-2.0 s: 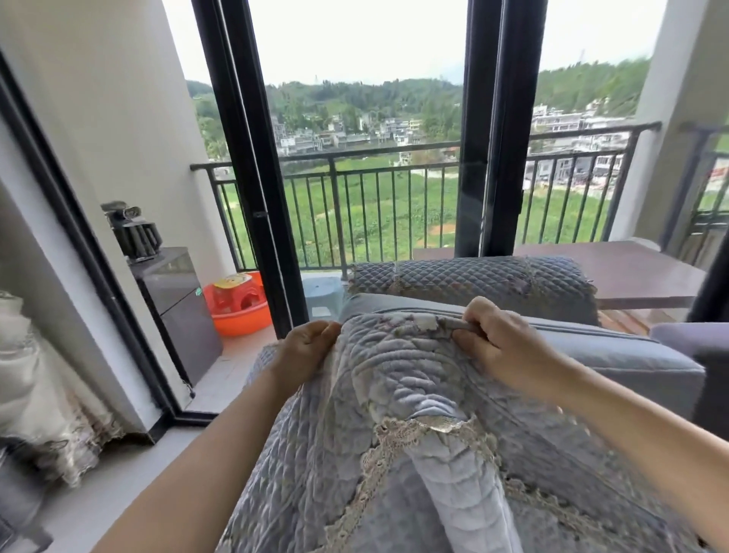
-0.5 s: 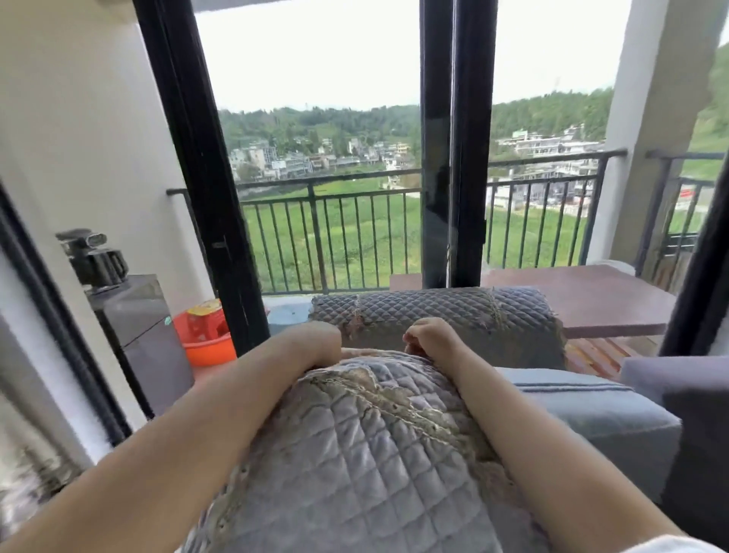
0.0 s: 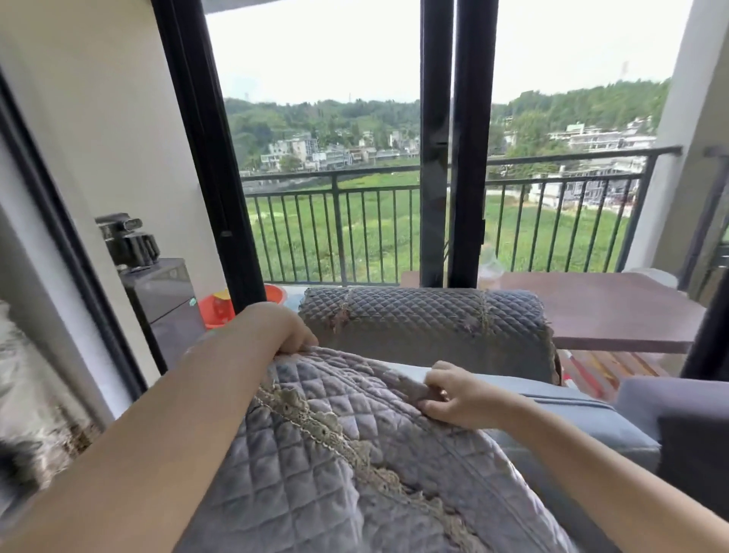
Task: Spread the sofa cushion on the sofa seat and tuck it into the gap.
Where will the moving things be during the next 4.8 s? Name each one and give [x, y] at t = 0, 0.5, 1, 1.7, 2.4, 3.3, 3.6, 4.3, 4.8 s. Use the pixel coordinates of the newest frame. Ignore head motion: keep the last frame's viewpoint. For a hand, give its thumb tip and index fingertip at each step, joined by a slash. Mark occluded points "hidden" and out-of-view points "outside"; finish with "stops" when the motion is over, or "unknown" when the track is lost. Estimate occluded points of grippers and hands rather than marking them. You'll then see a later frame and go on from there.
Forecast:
grey quilted cover with lace trim: [359, 462] [355, 452] [368, 476] [376, 464] [404, 499] [500, 546] outside outside outside
light grey sofa seat cushion: [552, 456] [552, 456] [552, 456] hidden hidden [601, 440] [623, 464] [678, 496] outside
left hand: [289, 342]/[307, 344] [318, 347]/[314, 353] [319, 346]/[311, 354] [289, 316]/[281, 314] [433, 400]/[399, 397] [554, 435]/[535, 414] [591, 428]/[553, 422] [634, 391]/[582, 397] [621, 425]/[577, 424]
right hand: [412, 402]/[429, 401] [414, 407]/[424, 390] [502, 442]/[541, 451] [443, 363]/[459, 384] [494, 380]/[502, 390] [611, 451]/[620, 462] [664, 469]/[698, 509] outside outside

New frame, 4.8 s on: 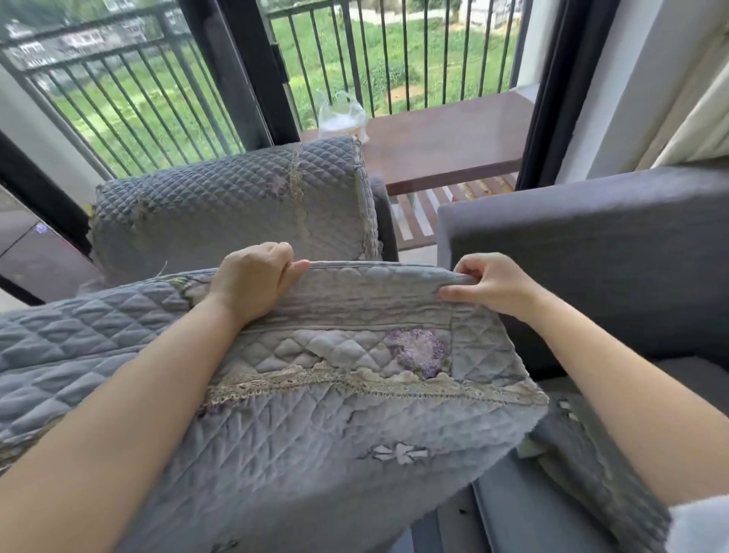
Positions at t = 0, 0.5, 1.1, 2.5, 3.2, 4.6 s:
grey quilted cover with lace trim: [285, 416] [285, 419] [294, 390] [331, 350] [303, 358] [228, 409]
light grey sofa seat cushion: [308, 416] [402, 284] [394, 267] [338, 329] [315, 336] [208, 416]
left hand: [309, 265]/[280, 273] [325, 296]/[289, 289] [317, 292]/[287, 299] [361, 255]/[335, 263] [376, 270]/[347, 265] [264, 330]/[273, 268]
right hand: [430, 295]/[451, 296] [473, 347]/[468, 342] [450, 255]/[471, 275] [405, 246]/[403, 264] [401, 260]/[395, 248] [446, 333]/[427, 339]

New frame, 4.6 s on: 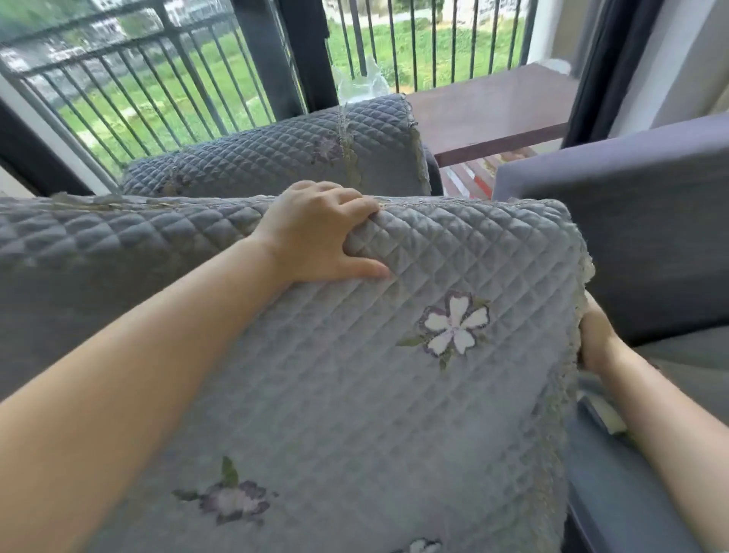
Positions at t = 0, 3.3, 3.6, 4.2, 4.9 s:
grey quilted cover with lace trim: [325, 382] outside outside outside [193, 425]
light grey sofa seat cushion: [325, 382] outside outside outside [461, 502]
left hand: [395, 269]/[374, 208] outside outside outside [326, 443]/[271, 490]
right hand: [560, 285]/[542, 292] outside outside outside outside/[547, 345]

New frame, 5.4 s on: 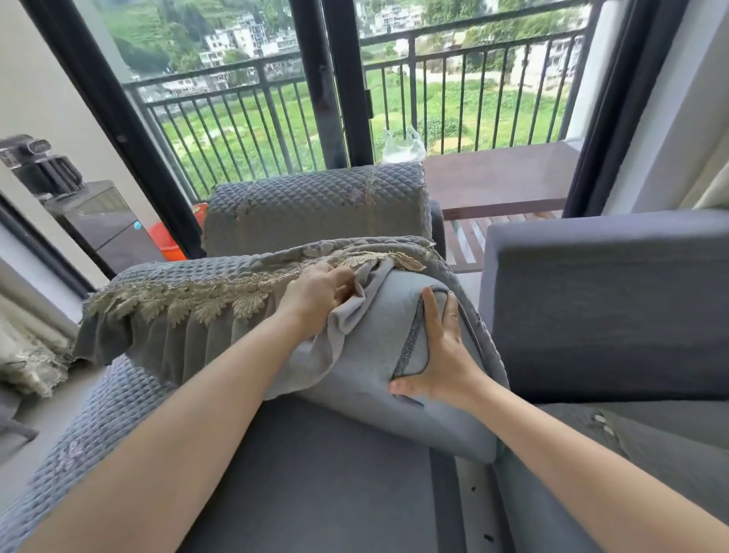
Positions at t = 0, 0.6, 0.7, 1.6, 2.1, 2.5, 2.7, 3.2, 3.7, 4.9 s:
grey quilted cover with lace trim: [245, 302] [244, 281] [240, 291] [260, 293] [269, 282] [280, 273] [295, 272] [299, 261] [291, 300] [278, 323]
light grey sofa seat cushion: [370, 359] [369, 372] [368, 375] [370, 355] [378, 348] [385, 330] [379, 330] [360, 333] [416, 411] [437, 421]
left hand: [356, 287]/[352, 297] [385, 193]/[401, 203] [359, 216]/[356, 231] [297, 231]/[342, 245] [326, 259]/[340, 260] [342, 235]/[351, 246] unknown
right hand: [382, 386]/[430, 284] [396, 367]/[442, 271] [404, 382]/[451, 285] [436, 311]/[429, 295] [392, 250]/[396, 246] [446, 249]/[450, 256] [457, 277]/[444, 277] [424, 254]/[432, 278] [439, 313]/[462, 301] [433, 297]/[426, 303]

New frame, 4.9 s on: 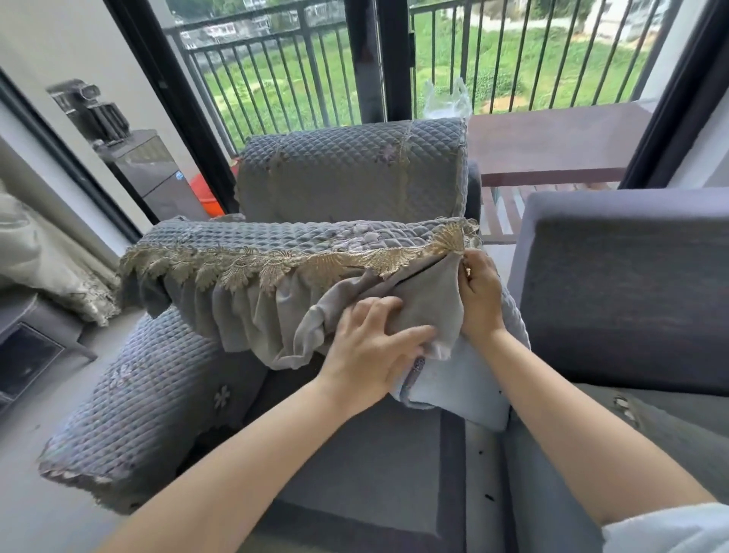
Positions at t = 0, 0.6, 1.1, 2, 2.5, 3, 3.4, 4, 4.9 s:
grey quilted cover with lace trim: [296, 274] [288, 268] [266, 269] [281, 240] [274, 254] [275, 251] [283, 233] [298, 243] [315, 234]
light grey sofa seat cushion: [444, 382] [410, 372] [397, 362] [390, 335] [401, 353] [387, 346] [389, 331] [435, 362] [438, 352]
left hand: [417, 344]/[428, 327] [377, 313]/[383, 321] [379, 388]/[362, 319] [403, 316]/[403, 266] [392, 355]/[364, 273] [394, 325]/[392, 265] [408, 287]/[405, 235] [445, 340]/[414, 282] [428, 277]/[429, 256]
right hand: [454, 261]/[447, 268] [455, 255]/[446, 263] [453, 253]/[445, 269] [426, 235]/[428, 283] [440, 278]/[443, 268] [447, 320]/[470, 322] [447, 291]/[460, 295] [454, 275]/[482, 282] [496, 268]/[492, 272]

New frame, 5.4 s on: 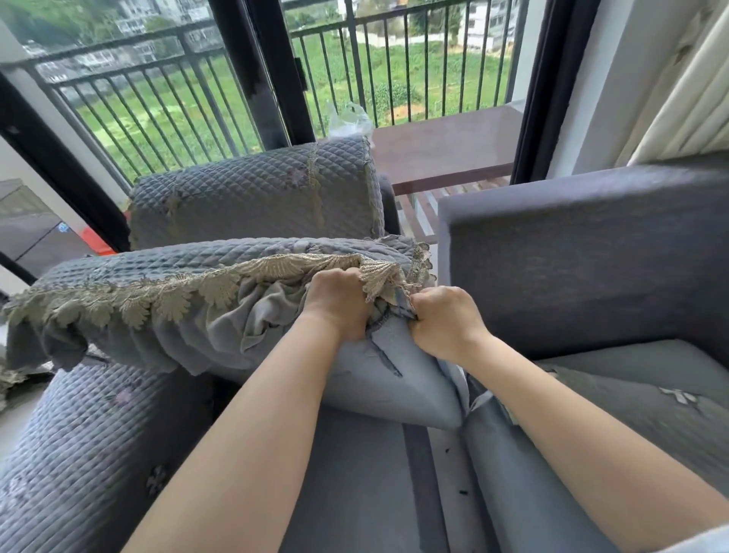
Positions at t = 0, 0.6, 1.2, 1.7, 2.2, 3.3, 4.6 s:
grey quilted cover with lace trim: [228, 287] [203, 295] [190, 321] [178, 328] [188, 312] [180, 335] [103, 497]
light grey sofa seat cushion: [376, 382] [340, 395] [353, 424] [370, 422] [378, 410] [356, 427] [105, 514]
left hand: [362, 292]/[354, 274] [358, 296]/[355, 290] [342, 377]/[324, 380] [346, 357]/[356, 292] [333, 309]/[354, 277] [297, 394]/[296, 346] [73, 473]/[42, 506]
right hand: [420, 315]/[419, 320] [410, 312]/[410, 308] [398, 318]/[406, 309] [390, 339]/[409, 342] [405, 325]/[437, 346] [319, 292]/[316, 262] [136, 430]/[166, 423]

